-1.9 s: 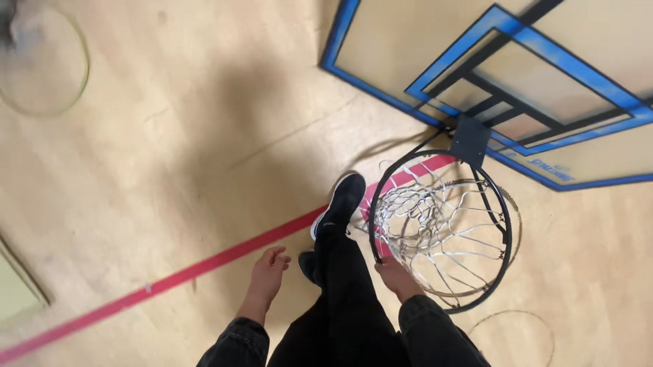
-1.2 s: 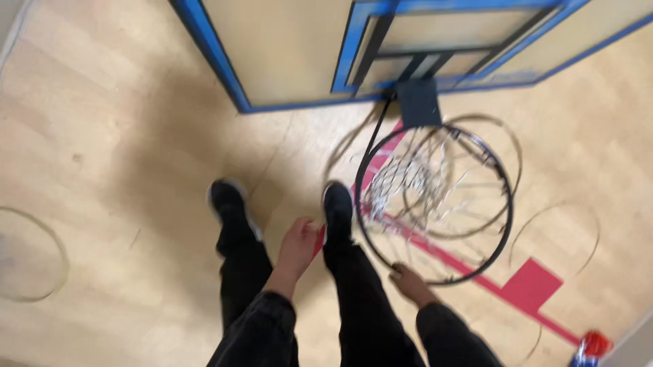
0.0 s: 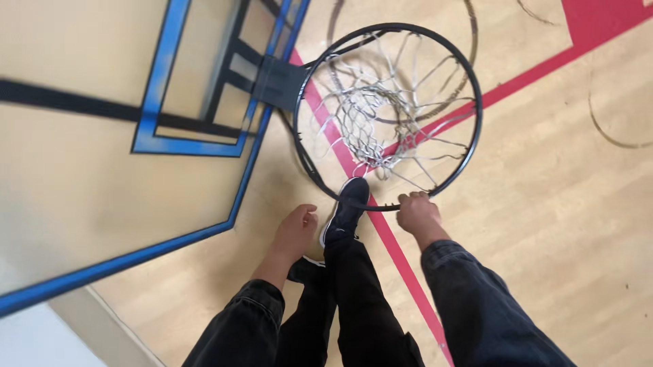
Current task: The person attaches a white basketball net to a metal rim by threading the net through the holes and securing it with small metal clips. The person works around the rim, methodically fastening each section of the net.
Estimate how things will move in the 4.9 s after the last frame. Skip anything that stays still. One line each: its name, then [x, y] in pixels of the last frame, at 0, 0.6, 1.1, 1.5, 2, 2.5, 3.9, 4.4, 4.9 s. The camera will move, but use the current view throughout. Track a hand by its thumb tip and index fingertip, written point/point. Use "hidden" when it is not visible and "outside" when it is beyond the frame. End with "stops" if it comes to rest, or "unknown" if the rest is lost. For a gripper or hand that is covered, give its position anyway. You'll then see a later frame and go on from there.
left hand: [315, 218]/[316, 210] [349, 198]/[344, 196] [351, 183]/[348, 180] [332, 170]/[333, 170] [323, 156]/[321, 156] [353, 191]/[357, 189] [379, 180]/[376, 175] [390, 176]/[391, 177] [394, 194]/[402, 193]
right hand: [399, 212]/[402, 203] [399, 204]/[400, 203] [399, 199]/[404, 201] [396, 198]/[403, 201] [397, 194]/[402, 198] [366, 189]/[371, 188] [396, 176]/[398, 169] [414, 201]/[424, 201] [394, 216]/[396, 212]

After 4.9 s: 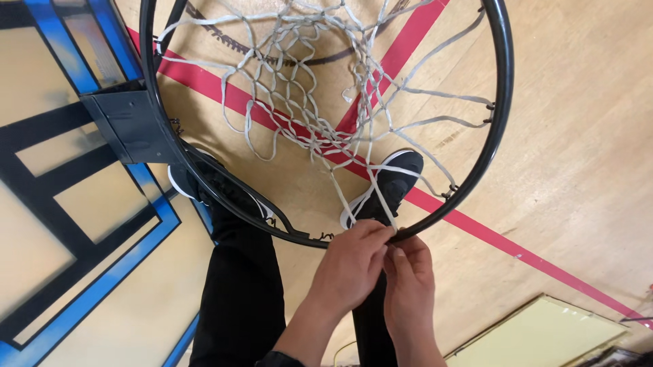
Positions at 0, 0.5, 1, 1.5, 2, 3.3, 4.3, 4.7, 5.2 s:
left hand: [381, 247]/[394, 231] [386, 244]/[397, 223] [387, 237]/[400, 231] [398, 240]/[407, 231] [397, 246]/[414, 225] [397, 254]/[406, 228] [393, 244]/[407, 224] [379, 250]/[403, 220] [375, 248]/[402, 217]
right hand: [397, 251]/[399, 239] [398, 244]/[401, 234] [402, 244]/[401, 234] [403, 242]/[400, 226] [401, 241]/[395, 226] [406, 245]/[407, 229] [402, 241]/[401, 228] [399, 237]/[396, 234] [402, 235]/[396, 229]

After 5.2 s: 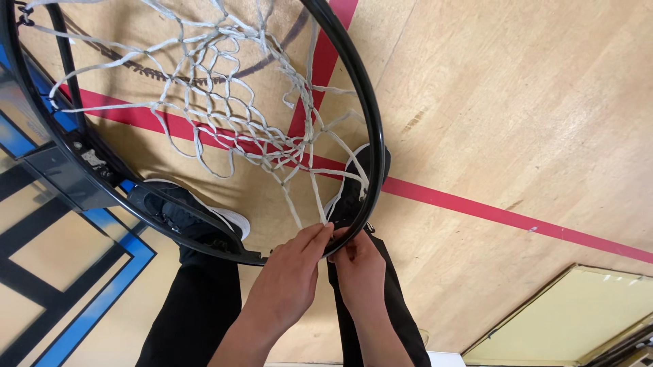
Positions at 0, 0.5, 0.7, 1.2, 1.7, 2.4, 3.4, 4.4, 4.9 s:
left hand: [307, 265]/[331, 227] [317, 255]/[331, 228] [316, 253]/[329, 228] [307, 263]/[325, 230] [309, 259]/[321, 225] [292, 203]/[305, 183] [273, 187]/[282, 173] [275, 153]/[287, 150] [267, 176]/[258, 165]
right hand: [338, 246]/[330, 240] [337, 247]/[327, 233] [334, 246]/[326, 234] [331, 248]/[326, 237] [332, 253]/[326, 238] [323, 253]/[313, 223] [318, 243]/[308, 231] [317, 243]/[308, 231] [317, 243]/[321, 222]

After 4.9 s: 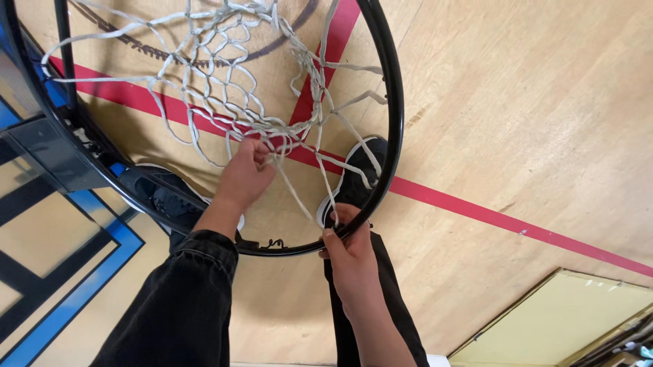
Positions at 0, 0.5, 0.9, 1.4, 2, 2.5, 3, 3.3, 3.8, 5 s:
left hand: [274, 165]/[265, 154] [204, 162]/[195, 178] [236, 226]/[238, 217] [261, 252]/[264, 238] [274, 264]/[287, 245] [272, 262]/[282, 249] [265, 268]/[279, 246] [263, 267]/[283, 243] [272, 262]/[295, 250] [277, 269]/[309, 239]
right hand: [329, 232]/[332, 212] [298, 251]/[298, 243] [293, 257]/[292, 248] [286, 267]/[287, 249] [293, 265]/[282, 250] [295, 264]/[293, 242] [295, 263]/[291, 244] [296, 262]/[291, 243] [295, 260]/[290, 245] [293, 254]/[291, 236]

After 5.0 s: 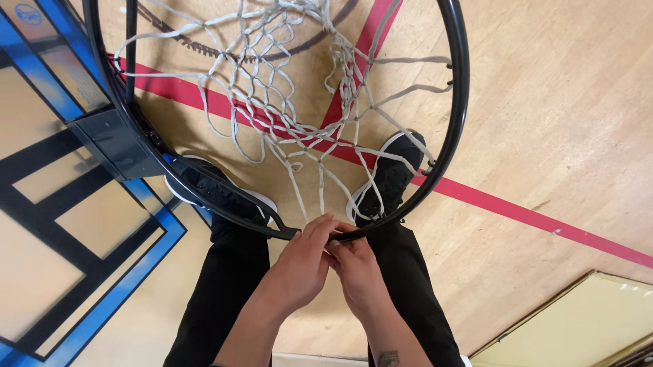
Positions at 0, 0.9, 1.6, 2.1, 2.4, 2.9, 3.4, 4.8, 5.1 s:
left hand: [317, 256]/[347, 228] [320, 251]/[339, 220] [320, 246]/[334, 218] [325, 248]/[336, 214] [319, 241]/[330, 208] [311, 227]/[321, 206] [301, 245]/[321, 216] [303, 230]/[324, 212] [307, 221]/[323, 210]

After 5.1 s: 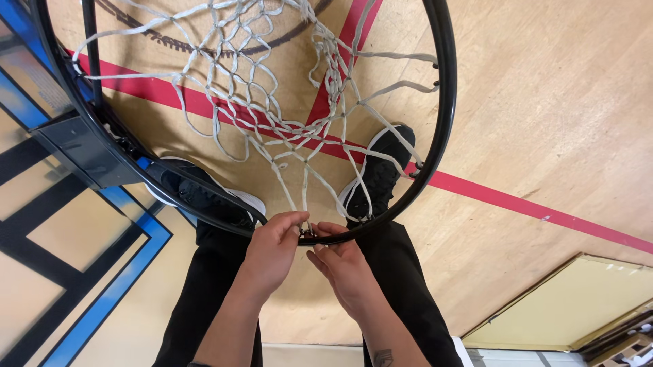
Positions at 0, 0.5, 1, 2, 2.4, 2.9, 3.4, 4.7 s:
left hand: [293, 228]/[310, 215] [300, 227]/[316, 216] [304, 229]/[316, 223] [311, 219]/[321, 210] [305, 211]/[314, 202] [303, 194]/[311, 186] [298, 134]/[290, 141] [291, 143]/[284, 143]
right hand: [318, 246]/[318, 225] [318, 247]/[317, 225] [318, 246]/[316, 225] [319, 245]/[313, 235] stops

